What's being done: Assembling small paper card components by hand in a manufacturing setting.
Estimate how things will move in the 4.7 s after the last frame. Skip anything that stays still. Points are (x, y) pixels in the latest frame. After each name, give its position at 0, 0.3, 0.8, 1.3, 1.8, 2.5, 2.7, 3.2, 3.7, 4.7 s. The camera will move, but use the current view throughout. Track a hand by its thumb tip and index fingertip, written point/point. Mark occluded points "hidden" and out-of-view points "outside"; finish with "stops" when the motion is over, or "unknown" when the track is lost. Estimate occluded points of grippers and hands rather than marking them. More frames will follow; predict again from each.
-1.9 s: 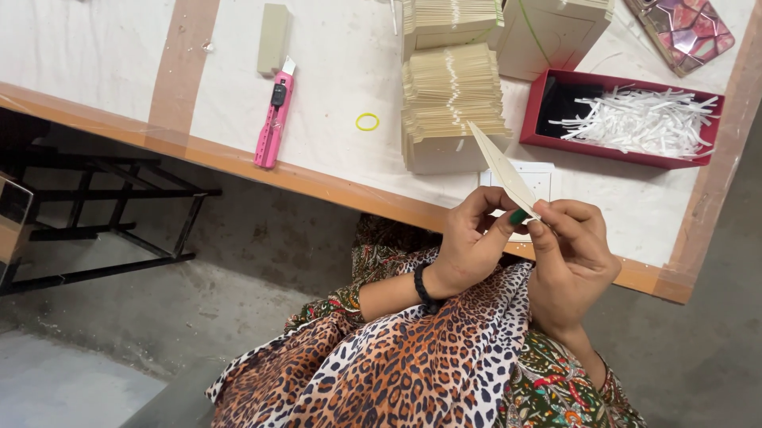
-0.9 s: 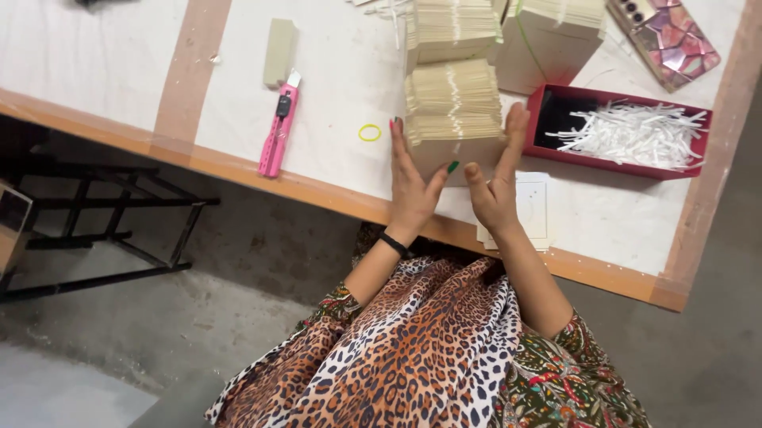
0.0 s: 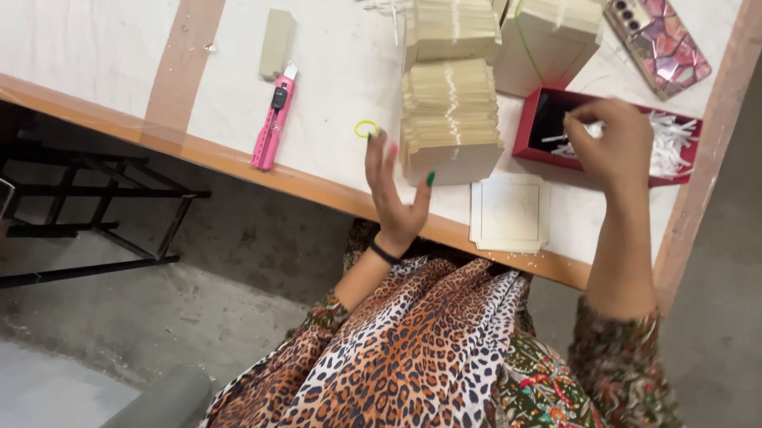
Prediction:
cream notched paper card: (510, 214) (510, 214) (510, 214) (510, 214) (510, 214) (510, 214) (510, 214) (510, 214) (477, 227) (510, 262)
short white ribbon: (560, 138) (546, 196) (526, 220) (539, 214) (536, 210) (535, 196) (541, 206) (527, 198) (515, 211) (525, 290)
left hand: (432, 175)/(391, 143) (523, 204)/(549, 218) (527, 227)/(534, 189) (524, 223)/(531, 214) (519, 220)/(535, 199) (524, 187)/(521, 182) (529, 203)/(532, 194) (481, 207)/(483, 197) (467, 204)/(465, 185) (508, 293)/(511, 275)
right hand: (565, 128)/(567, 124) (574, 187)/(567, 185) (530, 222)/(532, 213) (516, 231)/(527, 202) (534, 215)/(536, 207) (544, 207)/(548, 204) (533, 210)/(554, 194) (535, 197)/(539, 198) (518, 210)/(518, 208) (531, 289)/(536, 289)

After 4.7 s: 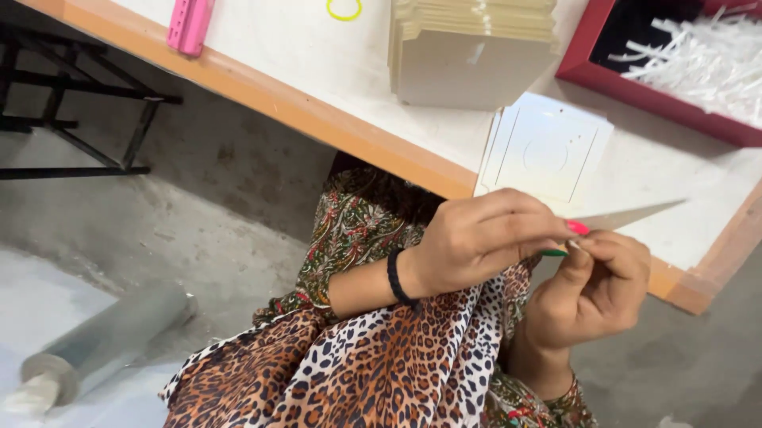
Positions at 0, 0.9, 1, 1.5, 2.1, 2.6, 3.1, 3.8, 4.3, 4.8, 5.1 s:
cream notched paper card: (607, 221) (597, 214) (599, 212) (613, 215) (604, 173) (609, 171) (601, 174) (606, 204) (569, 172) (518, 172) (478, 111)
short white ribbon: (574, 243) (592, 242) (606, 235) (600, 250) (595, 267) hidden hidden (581, 255) (558, 253) (560, 230) (536, 168)
left hand: (553, 248)/(567, 224) (547, 237)/(548, 207) (547, 233)/(557, 210) (549, 248)/(568, 230) (553, 273)/(568, 259) (585, 246)/(591, 228) (572, 238)/(557, 225) (568, 263)/(558, 258) (551, 252)/(544, 244) (543, 244)/(535, 231) (495, 164)/(453, 137)
right hand: (585, 243)/(590, 243) (596, 243)/(599, 242) (617, 238)/(620, 239) (616, 238)/(613, 240) (608, 279)/(597, 257) (607, 264)/(591, 245) (587, 269)/(582, 245) (594, 268)/(584, 259) (554, 269)/(562, 255) (561, 234)/(568, 233) (537, 101)/(549, 98)

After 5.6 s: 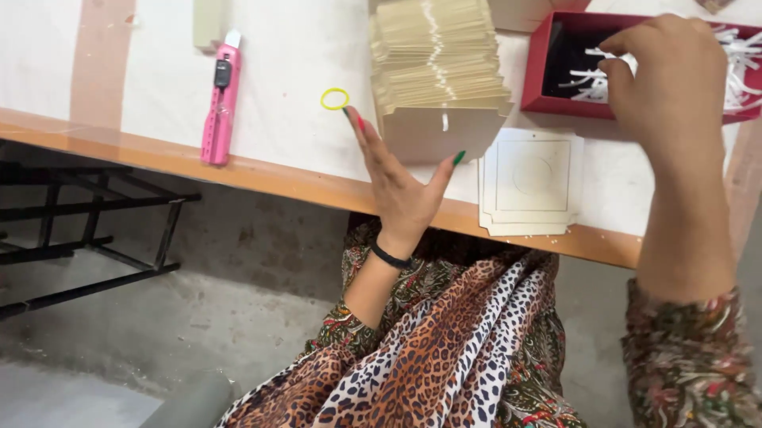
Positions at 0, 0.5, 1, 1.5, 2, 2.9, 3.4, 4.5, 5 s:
cream notched paper card: (532, 177) (532, 177) (532, 177) (532, 177) (532, 177) (532, 177) (529, 216) (571, 216) (520, 238)
short white ribbon: hidden (605, 62) (607, 103) (553, 212) (549, 222) (559, 231) (536, 158) (645, 198) hidden
left hand: (456, 158)/(361, 117) (438, 147)/(360, 118) (494, 180)/(512, 177) (559, 242)/(567, 240) (532, 236)/(530, 225) (506, 237)/(501, 222) (475, 194)/(474, 163) (551, 205)/(569, 167) (558, 236)/(560, 214)
right hand: (615, 59)/(612, 47) (617, 66)/(619, 63) (638, 75)/(635, 74) (565, 210)/(559, 209) (548, 227)/(545, 208) (541, 217)/(541, 218) (545, 161)/(549, 161) (625, 185)/(633, 184) unknown

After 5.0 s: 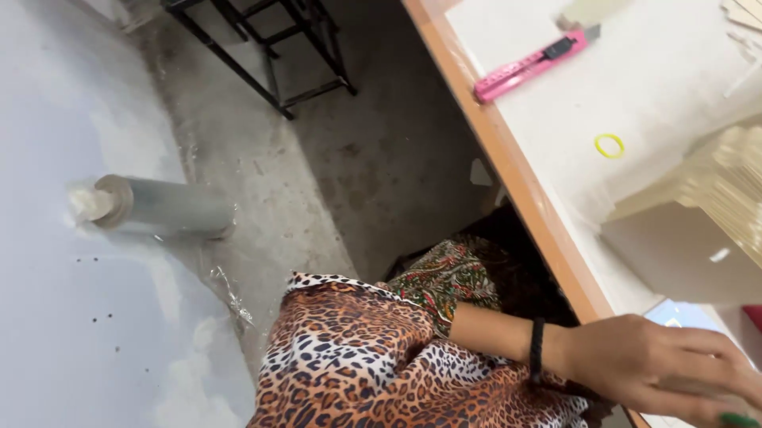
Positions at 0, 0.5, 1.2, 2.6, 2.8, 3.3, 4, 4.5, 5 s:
cream notched paper card: (714, 390) (756, 392) outside outside outside (720, 385) (739, 371) (711, 366) (694, 246)
short white ribbon: hidden hidden outside outside outside (733, 406) (756, 418) (753, 415) (760, 251)
left hand: (712, 415)/(742, 404) (714, 409)/(726, 390) (682, 375)/(723, 366) (734, 427)/(752, 411) (724, 423)/(733, 408) (683, 390)/(672, 383) (686, 407)/(674, 390) (679, 403)/(664, 384) (629, 316)/(618, 244)

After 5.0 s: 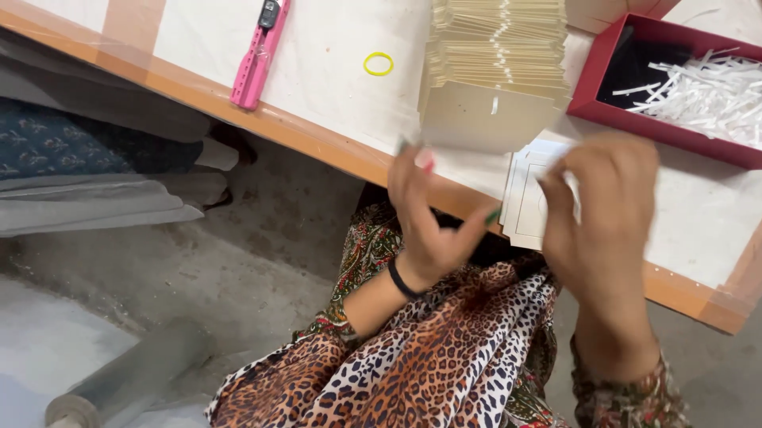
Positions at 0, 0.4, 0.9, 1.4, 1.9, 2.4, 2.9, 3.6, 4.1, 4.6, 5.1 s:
cream notched paper card: (536, 200) (536, 200) (536, 200) (536, 200) (536, 200) (536, 200) (536, 200) (577, 212) (615, 203) (628, 202) (576, 227)
short white ribbon: hidden hidden (633, 98) (666, 156) (576, 230) (583, 228) (567, 234) (597, 222) (618, 215) (627, 204) hidden
left hand: (489, 209)/(431, 160) (493, 137)/(409, 77) (479, 141)/(401, 86) (517, 184)/(526, 182) (578, 251)/(591, 241) (567, 251)/(571, 242) (555, 232)/(554, 223) (567, 217)/(584, 160) (582, 202)/(593, 165) (609, 178)/(629, 162) (554, 198)/(572, 183)
right hand: (544, 167)/(562, 171) (604, 104)/(614, 80) (638, 99)/(639, 90) (687, 138)/(681, 147) (579, 239)/(578, 238) (563, 256)/(583, 226) (552, 241)/(561, 236) (598, 196)/(601, 196) (616, 215)/(618, 222) (628, 211)/(627, 218) (576, 194)/(579, 188)

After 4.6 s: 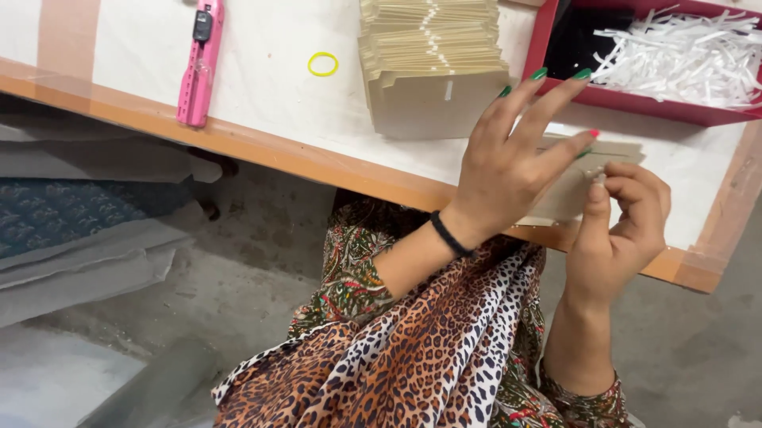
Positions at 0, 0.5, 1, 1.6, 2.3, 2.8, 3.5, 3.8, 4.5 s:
cream notched paper card: (577, 178) (531, 209) (538, 193) (556, 188) (570, 199) (575, 199) (595, 202) (586, 191) (589, 156)
short white ribbon: (595, 176) hidden hidden (576, 175) (553, 223) (584, 207) (590, 214) (599, 238) (591, 229)
left hand: (571, 152)/(589, 133) (520, 178)/(533, 161) (518, 181)/(525, 158) (542, 200)/(546, 140) (543, 218)/(546, 205) (532, 210)/(541, 182) (536, 225)/(557, 209) (555, 244)/(584, 233) (582, 238)/(582, 215)
right hand: (597, 183)/(597, 190) (548, 170)/(550, 164) (553, 165)/(561, 161) (578, 171)/(583, 173) (543, 217)/(563, 208) (587, 211)/(590, 214) (588, 214)/(596, 211) (604, 227)/(589, 227) (605, 243)/(592, 234)

